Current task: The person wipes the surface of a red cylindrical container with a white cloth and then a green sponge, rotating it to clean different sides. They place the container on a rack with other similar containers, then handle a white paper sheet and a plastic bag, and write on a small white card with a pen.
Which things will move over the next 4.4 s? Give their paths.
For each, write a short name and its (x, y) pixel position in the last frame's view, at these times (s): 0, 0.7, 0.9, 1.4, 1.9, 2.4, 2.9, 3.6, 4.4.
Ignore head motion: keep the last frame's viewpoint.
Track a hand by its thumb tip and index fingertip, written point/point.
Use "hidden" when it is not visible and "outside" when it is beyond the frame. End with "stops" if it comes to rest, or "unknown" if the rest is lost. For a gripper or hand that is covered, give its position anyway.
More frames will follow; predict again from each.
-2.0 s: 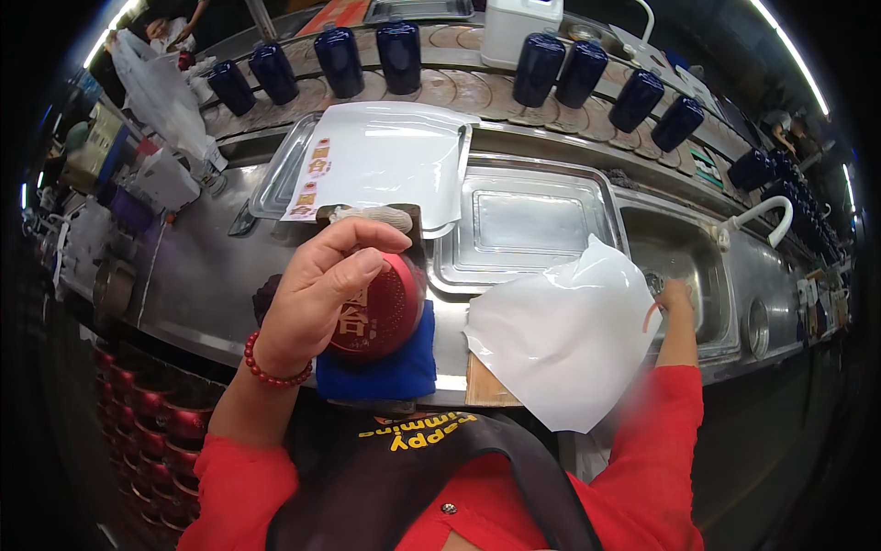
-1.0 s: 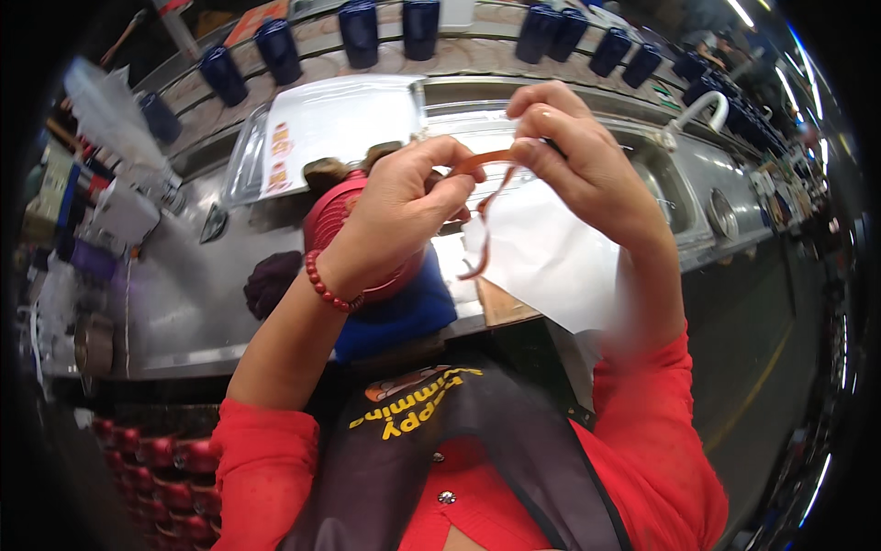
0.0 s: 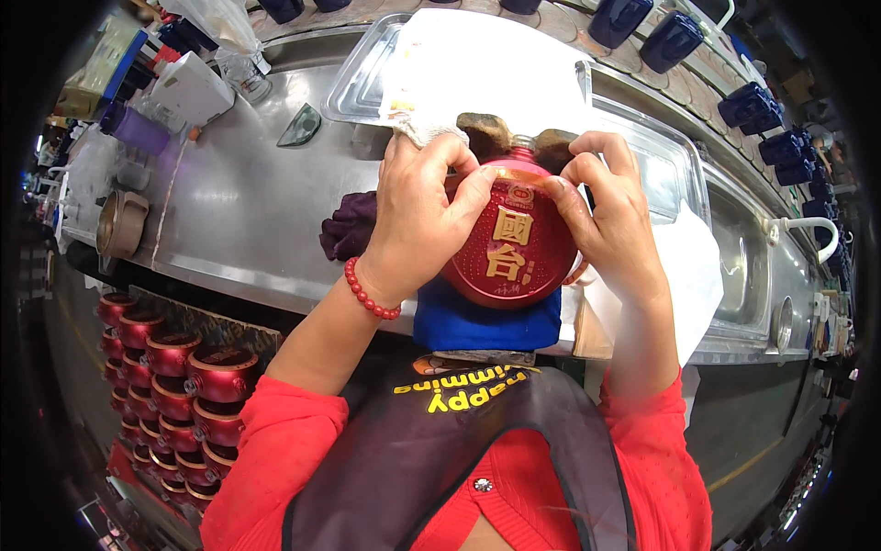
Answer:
left hand: (489, 176)/(466, 180) (459, 175)/(442, 183) (471, 162)/(466, 140) (510, 215)/(514, 165) (505, 214)/(501, 161) (504, 211)/(515, 160) (509, 214)/(512, 161) (507, 215)/(508, 164) (476, 157)/(480, 160)
right hand: (554, 186)/(569, 184) (550, 229)/(547, 180) (554, 227)/(552, 178) (547, 231)/(545, 181) (544, 225)/(541, 177) (544, 224)/(541, 176) (541, 227)/(545, 177) (543, 226)/(545, 177) (541, 223)/(537, 169)

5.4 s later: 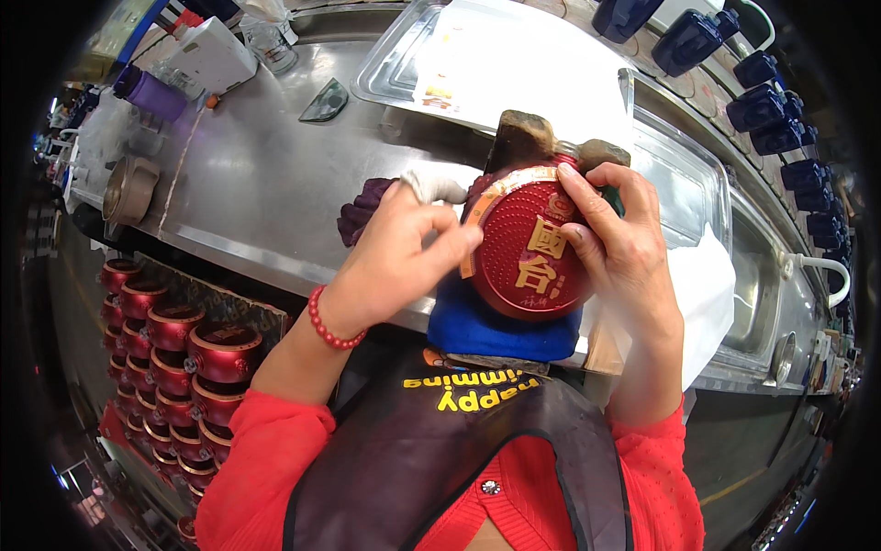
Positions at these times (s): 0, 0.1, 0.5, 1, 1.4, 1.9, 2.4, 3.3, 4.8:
orange-gold decal strip: (512, 180) (515, 179) (537, 174) (518, 179) (515, 179) (515, 178) (516, 177) (532, 175) (586, 197)
left hand: (484, 240)/(454, 258) (454, 264)/(429, 271) (507, 179)/(489, 175) (472, 198)/(482, 175) (486, 255)/(480, 175) (486, 258)/(485, 181) (480, 243)/(479, 172) (477, 217)/(478, 166) (545, 239)/(560, 170)

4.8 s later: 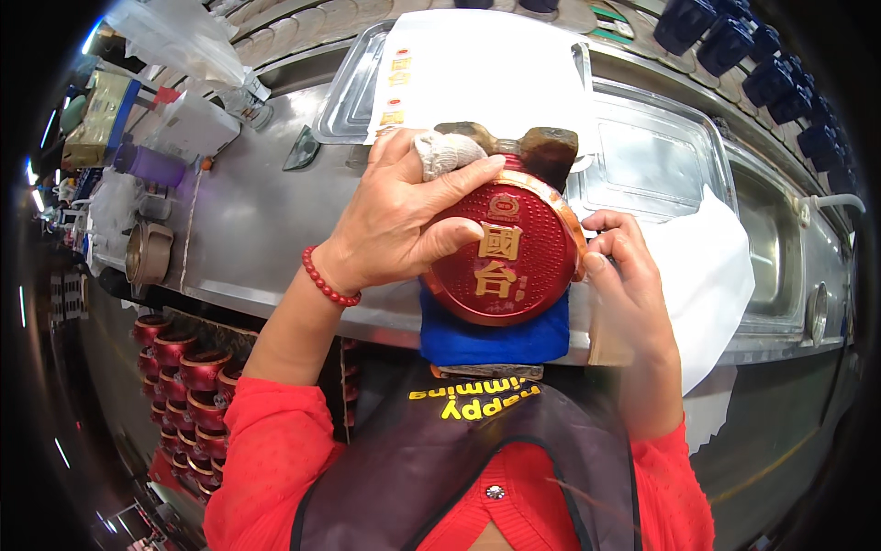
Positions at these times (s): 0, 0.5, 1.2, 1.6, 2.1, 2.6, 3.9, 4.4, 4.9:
orange-gold decal strip: (540, 189) (553, 198) (569, 226) (571, 236) (569, 239) (569, 250) (575, 252) stops
red drum-shaped bottle with gold characters: (501, 248) (506, 251) (515, 259) stops
left hand: (490, 242)/(500, 169) (506, 253)/(520, 176) (534, 266)/(551, 191) (536, 264)/(552, 192) (532, 269)/(549, 195) (543, 272)/(579, 210) (535, 240)/(569, 217) (568, 230)/(565, 221) (537, 224)/(569, 215)
right hand: (583, 260)/(587, 263) (586, 259)/(584, 214) (571, 281)/(583, 262) (560, 303)/(570, 293) (594, 296)/(588, 247) (578, 289)/(576, 243) (572, 287)/(581, 270) (578, 281)/(581, 262) (580, 284)/(583, 265)

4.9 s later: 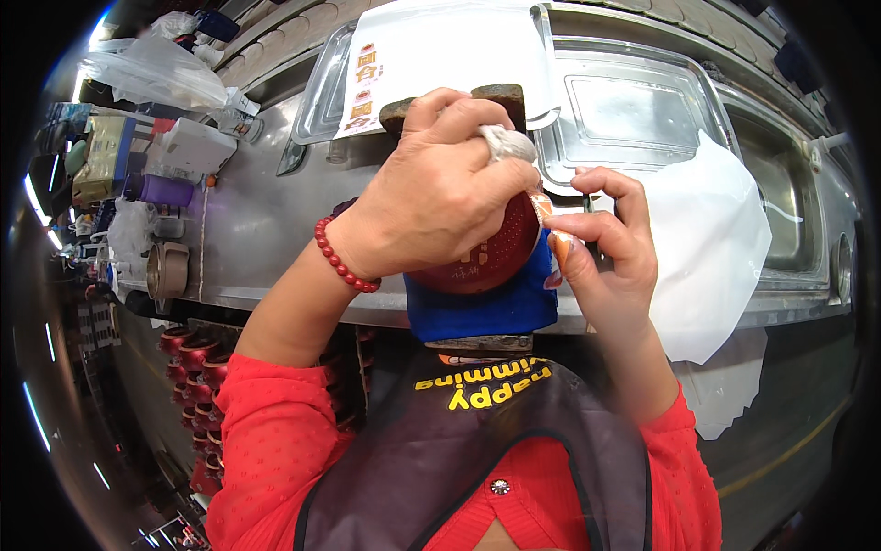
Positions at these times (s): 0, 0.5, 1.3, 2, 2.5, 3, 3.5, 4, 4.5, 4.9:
orange-gold decal strip: (542, 207) (535, 206) (504, 157) (516, 169) (527, 188) (530, 233) (494, 149) (529, 192) (528, 191) (531, 206)
red drum-shaped bottle with gold characters: (474, 225) (473, 226) (460, 206) (468, 219) (470, 226) (466, 213) (458, 207) (468, 214) stops
left hand: (495, 185)/(525, 170) (476, 195)/(525, 168) (488, 244)/(545, 214) (453, 181)/(499, 147) (462, 182)/(514, 155) (499, 236)/(530, 212) (522, 273)/(502, 255) (509, 227)/(509, 164) (512, 226)/(518, 169) (515, 239)/(524, 187)
right hand: (552, 242)/(551, 221) (549, 259)/(539, 234) (556, 277)/(544, 233) (561, 234)/(526, 185) (565, 264)/(532, 218) (573, 258)/(561, 202) (566, 233)/(534, 181) (568, 243)/(549, 180) (563, 256)/(532, 206) (567, 255)/(549, 195)

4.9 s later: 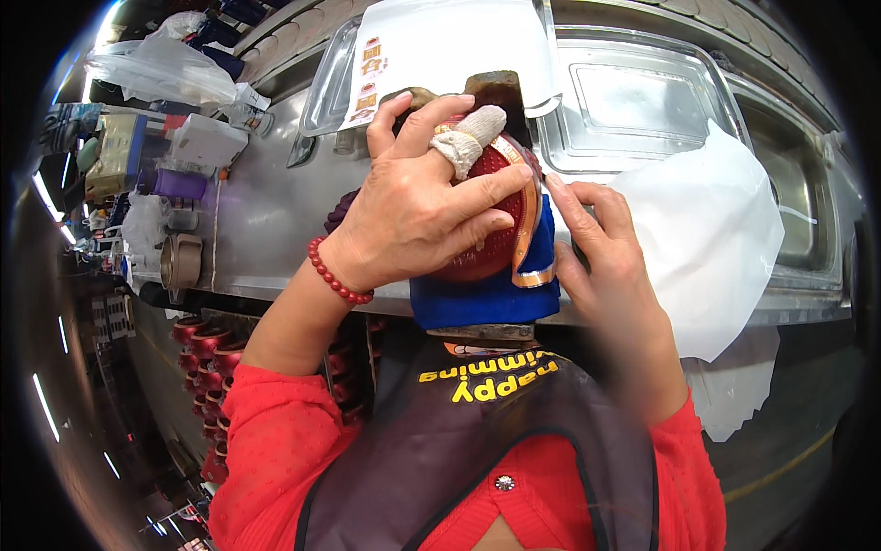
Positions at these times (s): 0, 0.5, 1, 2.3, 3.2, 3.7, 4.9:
orange-gold decal strip: (530, 193) (496, 138) (498, 132) (496, 126) (468, 114) stops
left hand: (513, 226)/(523, 174) (489, 278)/(486, 274) (510, 289)/(487, 275) (481, 286)/(467, 281) (436, 258)/(422, 258) (434, 251)/(413, 238) (451, 262)/(393, 195)
right hand: (569, 244)/(548, 182) (566, 246)/(534, 193) (560, 283)/(523, 234) (563, 286)/(522, 243) (559, 289)/(514, 249) (553, 285)/(533, 231) (507, 257)/(559, 166)

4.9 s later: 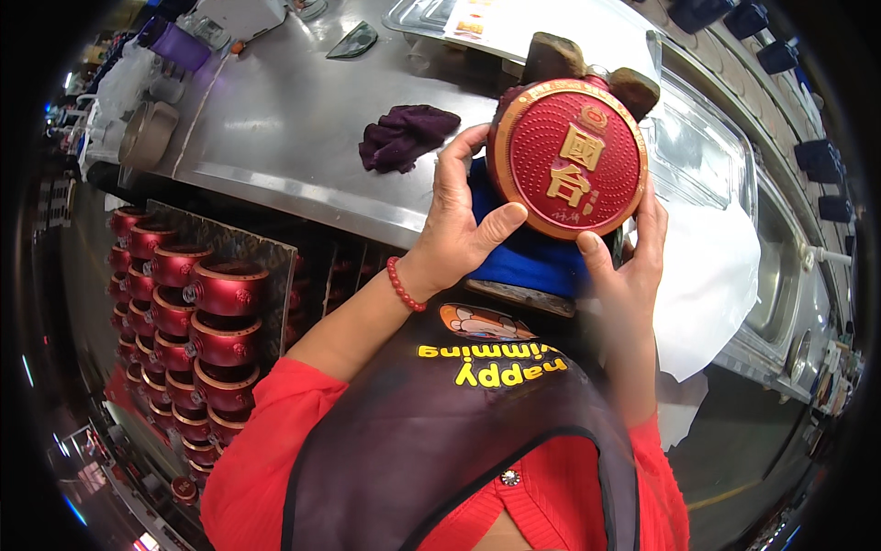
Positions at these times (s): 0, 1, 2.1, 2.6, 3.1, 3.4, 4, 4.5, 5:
orange-gold decal strip: (600, 91) (600, 93) (599, 92) (599, 93) (606, 97) (610, 101) (609, 106) (609, 106) (624, 130)
red drum-shaped bottle with gold characters: (570, 158) (570, 158) (569, 157) (567, 156) (570, 158) (570, 158) (581, 157) (581, 157) (588, 170)
flat green squeegee: hidden hidden hidden hidden hidden hidden (681, 215) (674, 255) (657, 221)
left hand: (530, 216)/(481, 126) (534, 210)/(485, 125) (501, 188)/(485, 142) (508, 192)/(494, 178) (532, 220)/(481, 126) (531, 216)/(480, 123) (525, 185)/(510, 73) (594, 265)/(644, 218) (621, 222)/(643, 174)

